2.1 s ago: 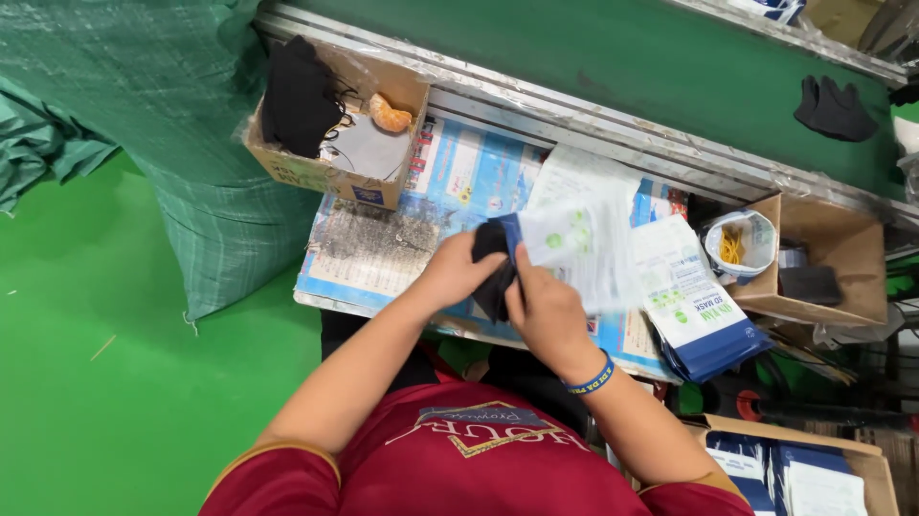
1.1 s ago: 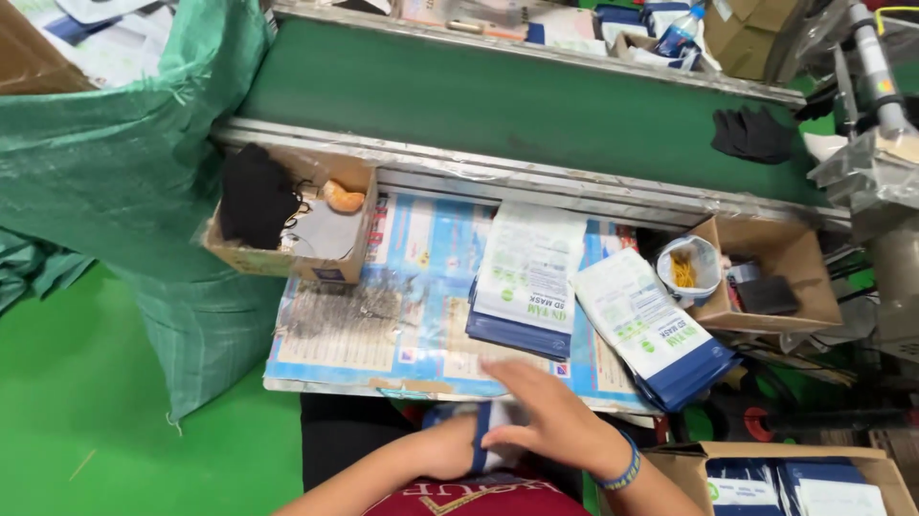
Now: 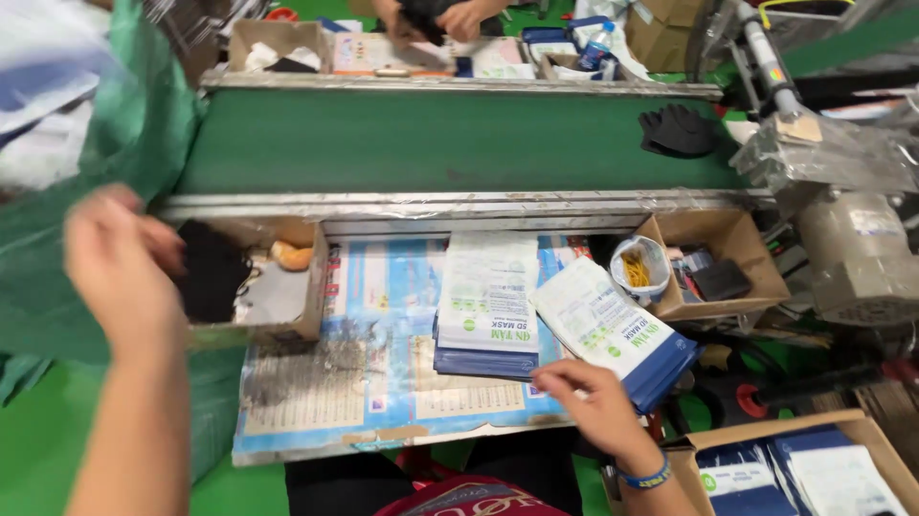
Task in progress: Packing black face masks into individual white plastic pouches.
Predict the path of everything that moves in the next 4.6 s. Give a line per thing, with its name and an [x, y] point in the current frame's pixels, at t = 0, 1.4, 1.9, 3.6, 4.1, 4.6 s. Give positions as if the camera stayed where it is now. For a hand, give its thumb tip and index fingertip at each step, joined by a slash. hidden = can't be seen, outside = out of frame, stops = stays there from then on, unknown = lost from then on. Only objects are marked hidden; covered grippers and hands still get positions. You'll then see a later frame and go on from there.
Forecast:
large green woven sack: [86, 193] [114, 290] [78, 269] [24, 315] [46, 298] outside
left hand: [120, 202]/[143, 203] outside outside unknown
right hand: [550, 377]/[539, 373] [526, 361]/[540, 336] [528, 373]/[541, 349] [519, 381]/[533, 355] [506, 370]/[520, 345] [385, 141]/[379, 89]

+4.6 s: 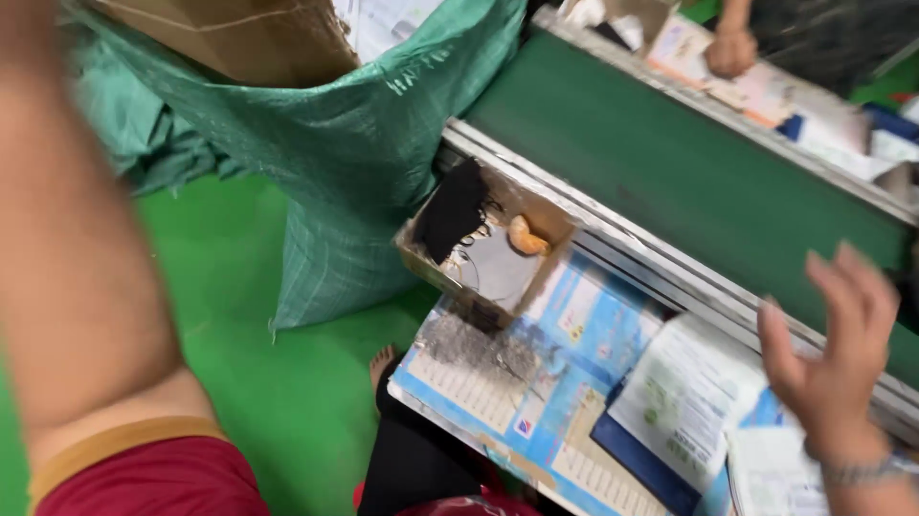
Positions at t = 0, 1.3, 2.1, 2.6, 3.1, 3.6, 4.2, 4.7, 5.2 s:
large green woven sack: [337, 158] [502, 214] [438, 290] [452, 231] [476, 278] [395, 301] [493, 230] [497, 250] [297, 244]
large curved cardboard sheet: hidden [196, 110] [222, 127] [181, 94] [199, 32] [251, 83] stops
right hand: [763, 302]/[804, 268] [513, 138]/[540, 147] [546, 135]/[554, 146] [566, 101]/[584, 98] [521, 218]/[531, 214] [544, 238]/[539, 229] [542, 194]/[538, 180] [547, 205]/[549, 195] [620, 247]/[615, 219]

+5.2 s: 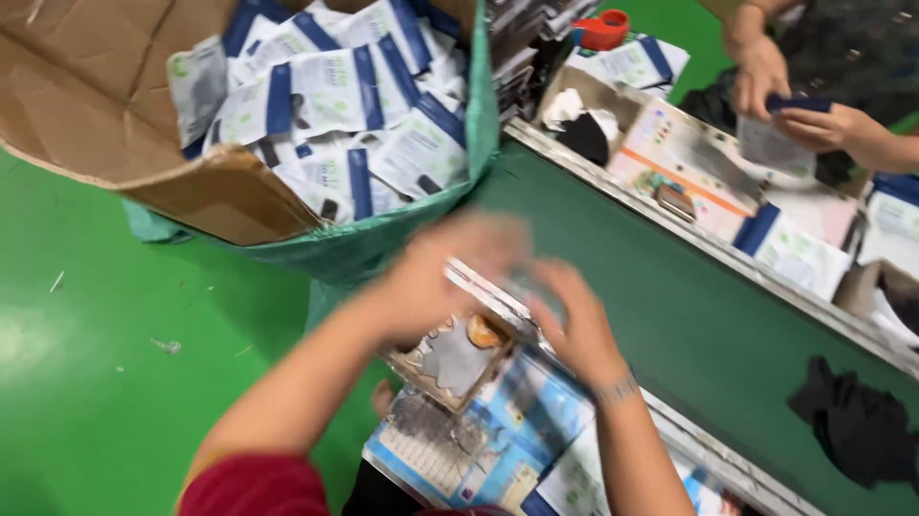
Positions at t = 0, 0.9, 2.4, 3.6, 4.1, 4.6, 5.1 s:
bunch of black face masks: [854, 423] [821, 403] outside outside outside outside outside
white and blue plastic pouch: [574, 480] [574, 480] [574, 480] [629, 486] outside outside outside
left hand: [500, 285]/[518, 243] [816, 408]/[781, 361] outside/[484, 488] outside outside outside outside
right hand: [530, 303]/[534, 273] [812, 435]/[849, 444] outside outside outside outside outside

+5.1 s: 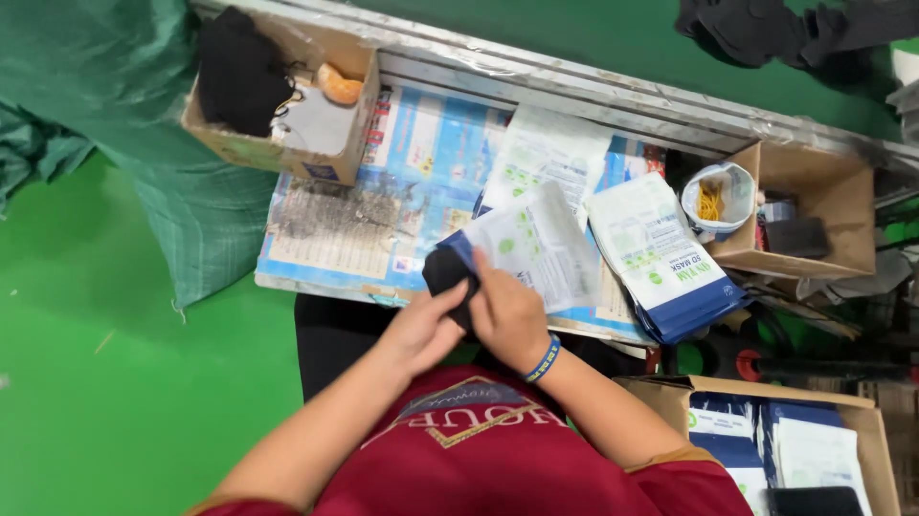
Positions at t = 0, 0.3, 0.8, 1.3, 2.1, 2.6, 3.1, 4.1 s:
white and blue plastic pouch: [528, 252] [496, 318] [527, 350] [564, 318] hidden hidden hidden hidden
bunch of black face masks: [747, 26] [747, 26] [747, 26] [747, 26] outside outside [446, 247] [445, 286]
left hand: [462, 284]/[476, 268] [474, 332]/[493, 319] [497, 321]/[497, 286] [562, 296]/[542, 288] [587, 25]/[566, 7] [669, 40]/outside [444, 280]/[431, 201] [446, 295]/[443, 255]
right hand: [479, 293]/[478, 247] [462, 381]/[445, 363] [536, 330]/[531, 322] [621, 284]/[619, 283] [678, 47]/[712, 33] [694, 36]/[722, 15] [461, 281]/[462, 224] [453, 303]/[455, 253]

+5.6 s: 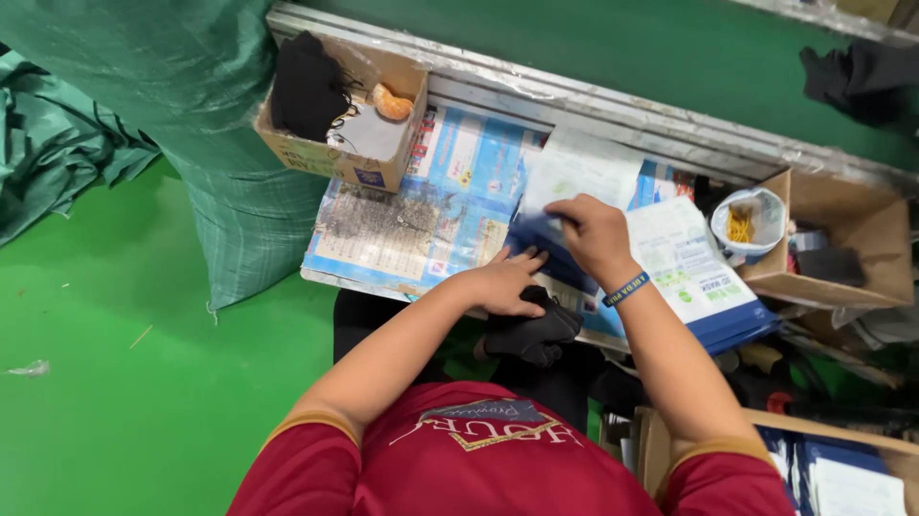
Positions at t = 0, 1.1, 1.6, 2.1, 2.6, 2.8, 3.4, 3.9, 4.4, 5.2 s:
white and blue plastic pouch: [574, 193] [533, 290] [536, 358] [560, 348] [570, 348] [558, 355] hidden hidden hidden hidden
left hand: [538, 317]/[542, 297] [507, 301]/[525, 302] [524, 357]/[523, 311] [552, 338]/[540, 311] [548, 346]/[522, 334] [547, 355]/[533, 338] [364, 27]/[380, 28] [433, 245]/[430, 223] [410, 265]/[407, 257] [414, 271]/[409, 261]
right hand: [566, 218]/[550, 208] [488, 345]/[476, 296] [546, 340]/[544, 338] [598, 320]/[600, 304] [612, 321]/[610, 317] [591, 339]/[589, 332] [671, 306]/[654, 314] [589, 271]/[627, 247] [581, 292]/[627, 264] [585, 301]/[639, 275]

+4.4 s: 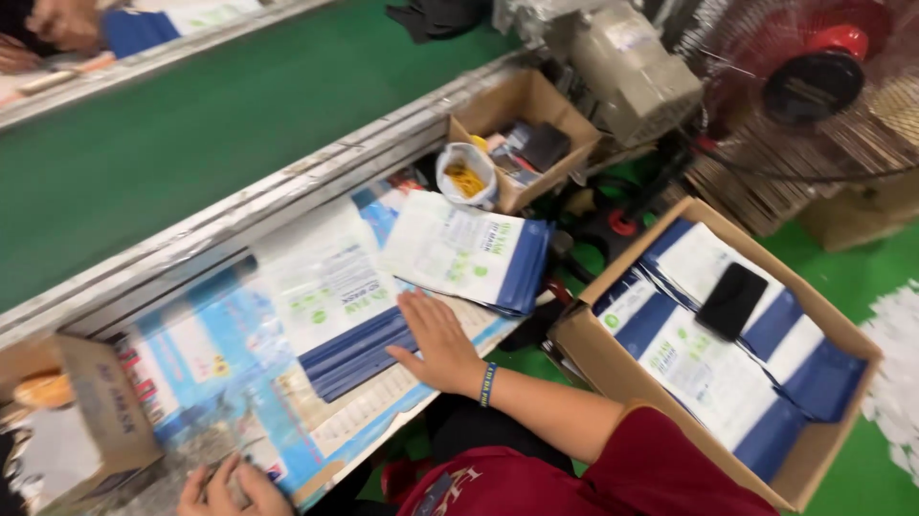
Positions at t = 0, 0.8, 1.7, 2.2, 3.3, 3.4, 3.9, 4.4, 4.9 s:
bunch of black face masks: hidden [444, 10] [444, 10] [444, 10] [172, 144] [179, 128] [232, 411] outside [291, 492]
left hand: [245, 468]/[236, 463] [260, 459]/[249, 454] [258, 463]/[251, 455] [268, 458]/[261, 450] [158, 138]/[118, 172] [211, 140]/[137, 133] [275, 411]/[155, 355] [310, 476]/[196, 456] [304, 507]/[243, 450]
right hand: [392, 351]/[403, 296] [402, 353]/[418, 296] [397, 353]/[410, 300] [371, 279]/[372, 207] [219, 154]/[235, 122] [218, 152]/[235, 121] [315, 390]/[285, 351] [324, 468]/[267, 412] [355, 457]/[331, 439]

